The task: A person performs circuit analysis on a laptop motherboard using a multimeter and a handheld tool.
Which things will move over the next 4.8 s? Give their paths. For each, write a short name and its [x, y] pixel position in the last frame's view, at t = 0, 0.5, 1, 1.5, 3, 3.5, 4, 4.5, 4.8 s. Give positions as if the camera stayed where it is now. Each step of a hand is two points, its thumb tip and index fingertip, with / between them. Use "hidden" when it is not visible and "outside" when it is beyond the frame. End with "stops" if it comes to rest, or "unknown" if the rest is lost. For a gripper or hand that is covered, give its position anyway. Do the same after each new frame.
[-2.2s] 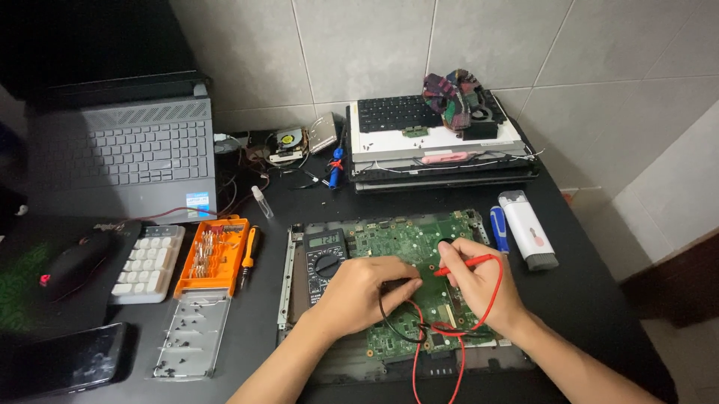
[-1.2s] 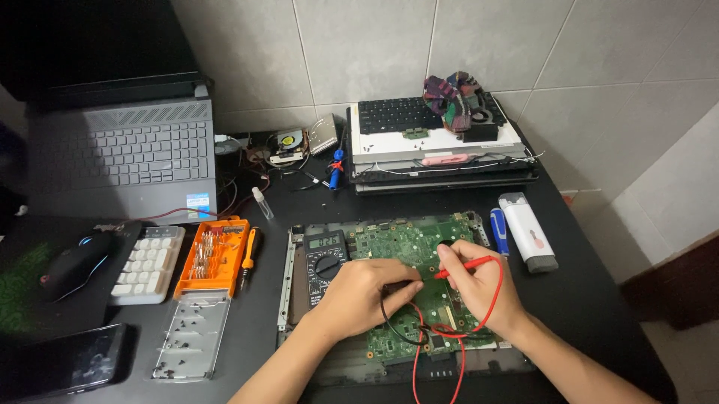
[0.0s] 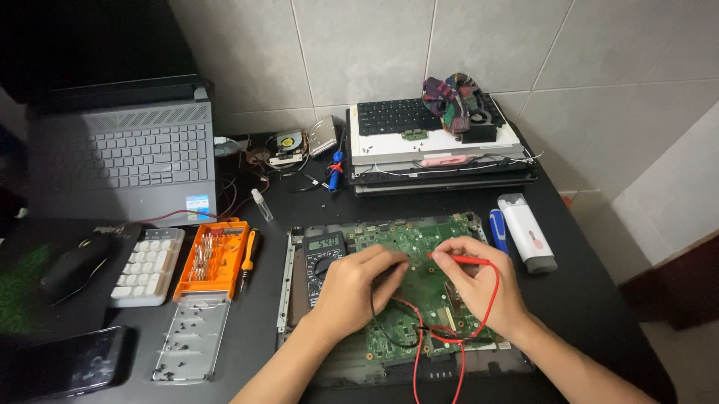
black multimeter probe: [384, 274] [384, 269] [388, 283] [388, 288] stops
left hand: [402, 267]/[406, 264] [403, 267]/[403, 261] [413, 288]/[412, 281] [413, 289]/[410, 287] stops
right hand: [437, 256]/[434, 259] [436, 260]/[433, 270] [432, 264]/[442, 290] stops

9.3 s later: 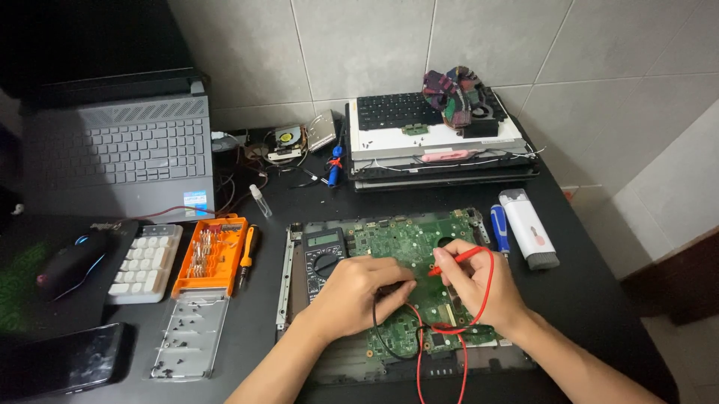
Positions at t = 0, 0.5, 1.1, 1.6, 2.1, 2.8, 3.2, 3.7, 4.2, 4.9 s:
black multimeter probe: [389, 287] [389, 288] [389, 288] [389, 288] [389, 288] [389, 288] [389, 288] [390, 288] [391, 289] [375, 266]
left hand: [411, 285]/[415, 283] [411, 284]/[415, 282] [412, 285]/[416, 282] [411, 284]/[415, 283] [412, 285]/[415, 283] [411, 284]/[415, 282] [411, 284]/[415, 282] [412, 285]/[415, 284] [414, 286]/[415, 285] [394, 259]/[402, 253]
right hand: [438, 254]/[444, 282] [437, 255]/[442, 279] [437, 255]/[441, 280] [436, 255]/[441, 281] [437, 254]/[442, 280] [437, 254]/[442, 280] [437, 254]/[444, 282] [437, 255]/[440, 280] [437, 254]/[440, 280] [437, 255]/[433, 263]

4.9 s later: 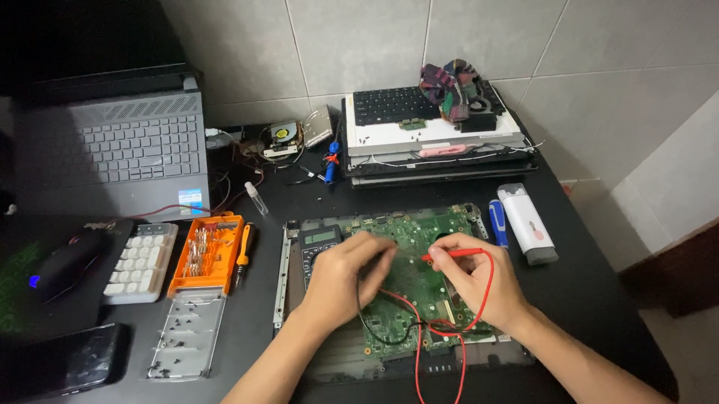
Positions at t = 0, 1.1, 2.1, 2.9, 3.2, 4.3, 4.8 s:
red multimeter probe: [452, 254] [442, 265] [440, 265] [441, 266] [440, 266] [440, 267] [446, 274]
black multimeter probe: [372, 264] [370, 274] [372, 278] [373, 280] [372, 280] [372, 282] [373, 286]
left hand: [392, 257]/[400, 251] [389, 277]/[386, 277] [385, 284]/[382, 284] [385, 284]/[383, 285] stops
right hand: [435, 252]/[431, 260] [424, 264]/[418, 264] [422, 268]/[415, 264] [422, 269]/[415, 266] [422, 268]/[415, 266] [421, 269]/[414, 267] [427, 272]/[424, 278]

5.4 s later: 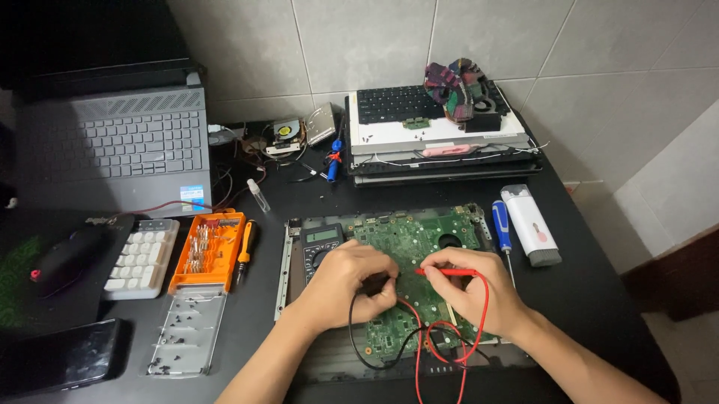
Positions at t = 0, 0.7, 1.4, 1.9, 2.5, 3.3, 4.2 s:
red multimeter probe: [446, 272] [444, 271] [444, 269] [444, 269] [445, 268] [400, 272] [362, 275]
black multimeter probe: [375, 282] [376, 280] [376, 278] [375, 280] [377, 280] [380, 294] [352, 264]
left hand: [387, 286]/[390, 286] [388, 282]/[389, 283] [385, 280]/[390, 281] [386, 282]/[391, 283] [391, 281]/[391, 282] [384, 261]/[371, 318] [347, 293]/[360, 276]
right hand: [427, 271]/[422, 273] [425, 271]/[418, 271] [425, 270]/[417, 267] [425, 269]/[417, 268] [425, 269]/[422, 268] [384, 282]/[384, 291] [347, 266]/[356, 284]

